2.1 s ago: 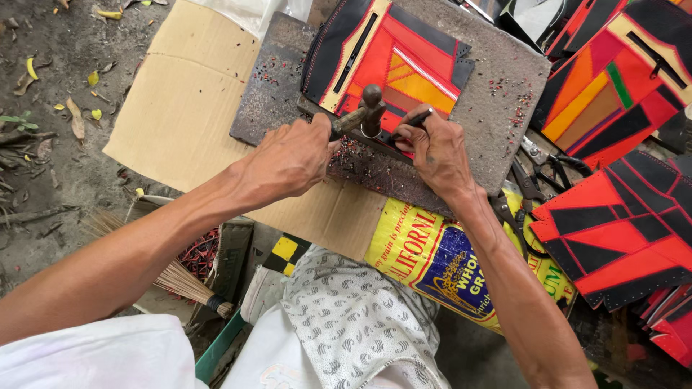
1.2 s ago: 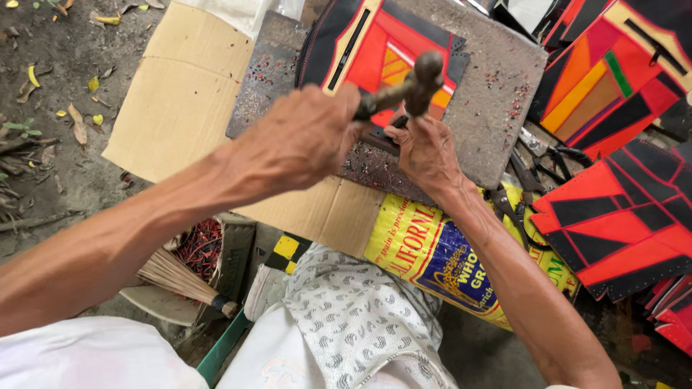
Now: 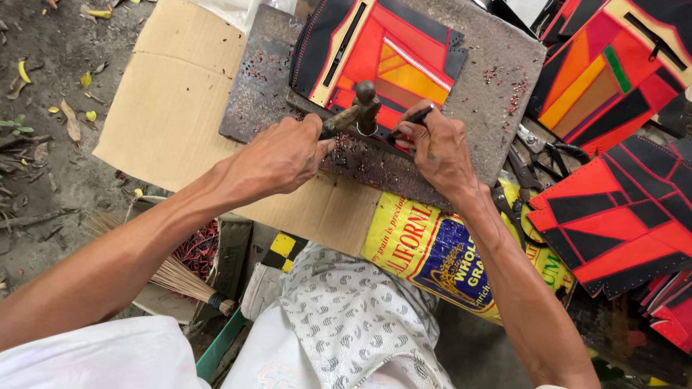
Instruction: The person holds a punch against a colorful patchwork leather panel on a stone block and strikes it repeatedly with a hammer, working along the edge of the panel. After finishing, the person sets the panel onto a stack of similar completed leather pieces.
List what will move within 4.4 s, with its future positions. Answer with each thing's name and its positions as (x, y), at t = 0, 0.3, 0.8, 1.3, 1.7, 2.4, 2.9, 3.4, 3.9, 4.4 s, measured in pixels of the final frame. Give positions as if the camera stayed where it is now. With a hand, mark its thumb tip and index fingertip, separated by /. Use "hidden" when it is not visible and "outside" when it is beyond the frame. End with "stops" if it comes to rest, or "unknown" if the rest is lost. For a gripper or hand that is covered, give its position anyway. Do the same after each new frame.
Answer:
ball-peen hammer: (346, 117) (345, 117) (348, 115) (392, 97) (386, 94) (339, 103) (342, 117) (352, 114) (352, 107) (343, 88)
black metal hole punch: (413, 119) (414, 119) (410, 119) (400, 122) (398, 121) (381, 103) (453, 114) (426, 115) (419, 129) (401, 108)
patchwork leather panel with zipper: (381, 61) (381, 61) (381, 61) (381, 61) (381, 61) (381, 61) (370, 54) (367, 45) stops
left hand: (332, 145)/(306, 141) (330, 145)/(306, 142) (333, 140)/(308, 138) (373, 123)/(349, 109) (365, 120)/(343, 111) (327, 128)/(300, 125) (323, 143)/(304, 138) (334, 138)/(313, 134) (334, 133)/(313, 128) (330, 111)/(306, 112)
right hand: (409, 120)/(408, 124) (407, 120)/(407, 124) (404, 123)/(404, 126) (393, 127)/(402, 122) (389, 126)/(399, 124) (381, 113)/(383, 112) (444, 112)/(441, 115) (417, 109)/(415, 113) (407, 125)/(406, 130) (392, 110)/(398, 112)

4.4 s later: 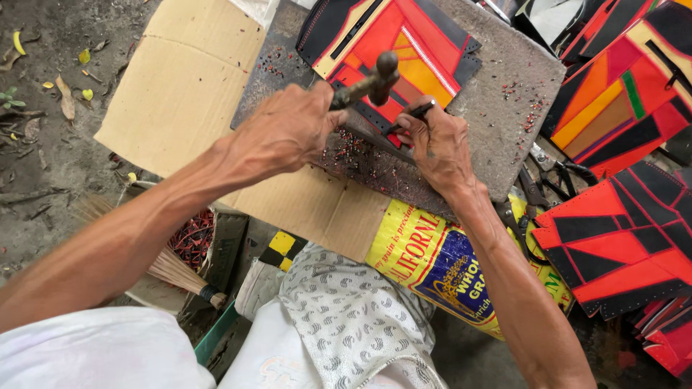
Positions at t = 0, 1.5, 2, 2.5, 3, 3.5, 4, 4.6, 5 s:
ball-peen hammer: (359, 91) (427, 56) (415, 75) (361, 112) (358, 113) (396, 75) (452, 41) (423, 72) (375, 88)
black metal hole punch: (413, 115) (398, 115) (399, 113) (417, 111) (417, 120) (409, 119) (405, 121) (401, 119) (399, 118)
left hand: (344, 113)/(318, 112) (393, 105)/(361, 91) (393, 109)/(363, 96) (339, 141)/(313, 134) (334, 141)/(311, 132) (360, 109)/(330, 108) (416, 89)/(394, 75) (390, 105)/(356, 95) (352, 119)/(322, 109)
right hand: (405, 116)/(410, 118) (389, 119)/(395, 117) (388, 115)/(399, 117) (403, 110)/(409, 120) (407, 118)/(410, 121) (400, 117)/(404, 128) (394, 125)/(403, 126) (389, 125)/(401, 128) (388, 127)/(400, 125)

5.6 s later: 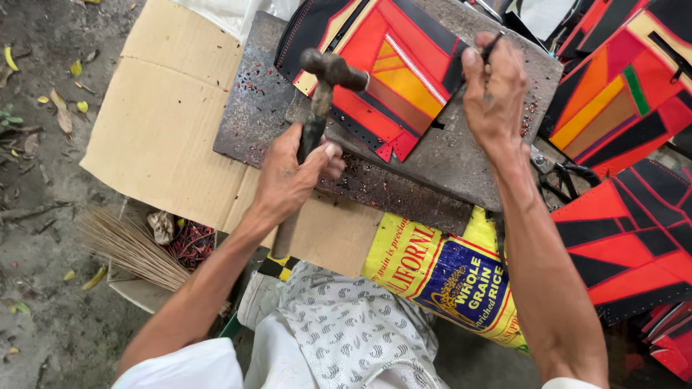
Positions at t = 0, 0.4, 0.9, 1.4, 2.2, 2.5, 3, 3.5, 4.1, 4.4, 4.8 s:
ball-peen hammer: (320, 106) (311, 67) (357, 43) (377, 46) (378, 48) (379, 47) (311, 40) (322, 74) (362, 71) (326, 26) (310, 104)
black metal hole punch: (486, 51) (511, 112) (451, 133) (438, 109) (407, 116) (391, 115) (385, 105) (376, 106) (370, 103) (365, 107) (371, 103)
patchwork leather panel with zipper: (378, 69) (400, 83) (417, 94) (429, 85) stops
left hand: (332, 143)/(329, 144) (326, 99)/(323, 93) (353, 78)/(341, 77) (356, 85)/(348, 76) (349, 86)/(338, 80) (351, 84)/(340, 76) (308, 83)/(275, 84) (310, 119)/(278, 122) (342, 110)/(309, 104) (311, 88)/(293, 64) (296, 137)/(261, 139)
right hand: (473, 50)/(477, 55) (497, 110)/(495, 137) (450, 125)/(437, 138) (437, 100)/(423, 108) (398, 114)/(394, 116) (379, 116)/(379, 117) (370, 111)/(373, 114) (366, 111)/(372, 115) (360, 111)/(365, 108) (356, 114)/(364, 113) (364, 113)/(371, 111)

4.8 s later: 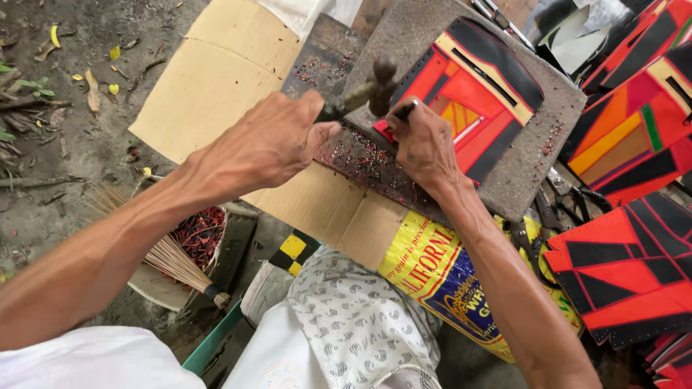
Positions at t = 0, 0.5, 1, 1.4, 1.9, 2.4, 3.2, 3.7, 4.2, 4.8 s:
ball-peen hammer: (355, 99) (369, 118) (362, 95) (364, 83) (397, 96) (403, 74) (364, 122) (363, 116) (362, 73) (407, 97)
black metal hole punch: (402, 111) (432, 109) (417, 116) (416, 117) (404, 121) (401, 118) (425, 114) (426, 123) (424, 125) (410, 122)
left hand: (337, 128)/(304, 127) (344, 141)/(323, 131) (339, 121)/(307, 119) (343, 113)/(314, 108) (371, 126)/(343, 113) (369, 109)/(337, 105) (343, 148)/(317, 142) (344, 140)/(316, 141) (344, 108)/(309, 105) (396, 120)/(362, 107)
right hand: (395, 121)/(401, 119) (429, 105)/(422, 114) (410, 118)/(406, 123) (405, 118)/(406, 125) (393, 121)/(399, 121) (390, 121)/(403, 122) (413, 115)/(417, 124) (412, 124)/(413, 131) (411, 125)/(412, 131) (398, 127)/(407, 130)

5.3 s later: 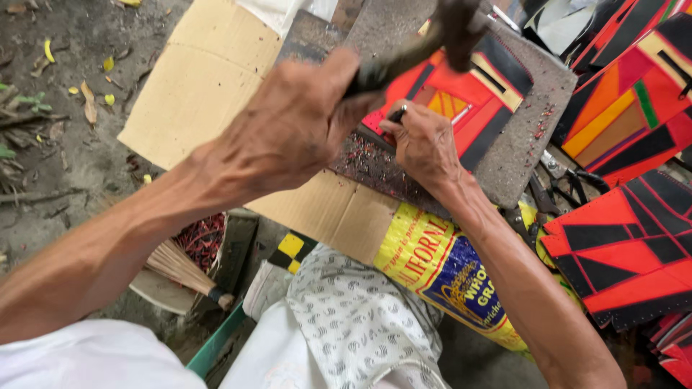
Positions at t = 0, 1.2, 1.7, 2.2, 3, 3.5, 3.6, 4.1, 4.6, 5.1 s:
ball-peen hammer: (409, 54) (370, 123) (374, 119) (366, 98) (422, 78) (393, 86) (419, 44) (362, 104) (363, 118) (368, 116)
black metal hole punch: (396, 116) (524, 139) (479, 127) (422, 119) (412, 119) (404, 119) (402, 120) (405, 114) (423, 121) (416, 123)
left hand: (378, 93)/(350, 81) (342, 149)/(325, 140) (343, 146)/(330, 140) (346, 124)/(318, 125) (397, 111)/(362, 101) (374, 115)/(342, 101) (388, 88)/(355, 78) (345, 135)/(319, 134) (345, 144)/(321, 143) (351, 137)/(325, 134)
right hand: (385, 119)/(396, 121) (527, 125)/(515, 134) (474, 120)/(471, 124) (413, 122)/(414, 123) (401, 122)/(404, 121) (395, 120)/(400, 123) (394, 124)/(401, 125) (397, 126)/(400, 120) (418, 122)/(416, 127) (413, 123)/(405, 130)

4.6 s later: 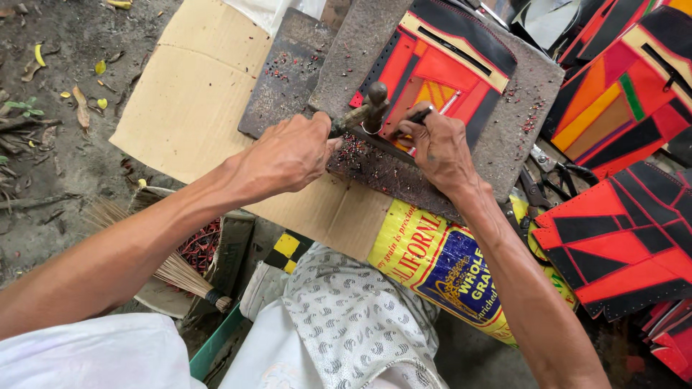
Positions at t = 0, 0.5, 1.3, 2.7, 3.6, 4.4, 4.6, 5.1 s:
ball-peen hammer: (355, 117) (359, 115) (393, 96) (366, 121) (443, 41) (373, 109) (371, 123) (379, 126)
black metal hole punch: (415, 119) (407, 120) (401, 123) (425, 126) (414, 125) (411, 125) (427, 123) (428, 130)
left hand: (338, 143)/(314, 142) (343, 135)/(317, 133) (367, 126)/(346, 115) (343, 151)/(321, 139) (407, 97)/(380, 87) (350, 140)/(323, 128) (348, 149)/(327, 139) (353, 155)/(337, 138)
right hand: (410, 119)/(408, 124) (405, 120)/(397, 128) (392, 125)/(410, 134) (418, 126)/(418, 132) (406, 129)/(411, 128) (404, 135)/(406, 132) (417, 119)/(419, 126) (424, 131)/(421, 135)

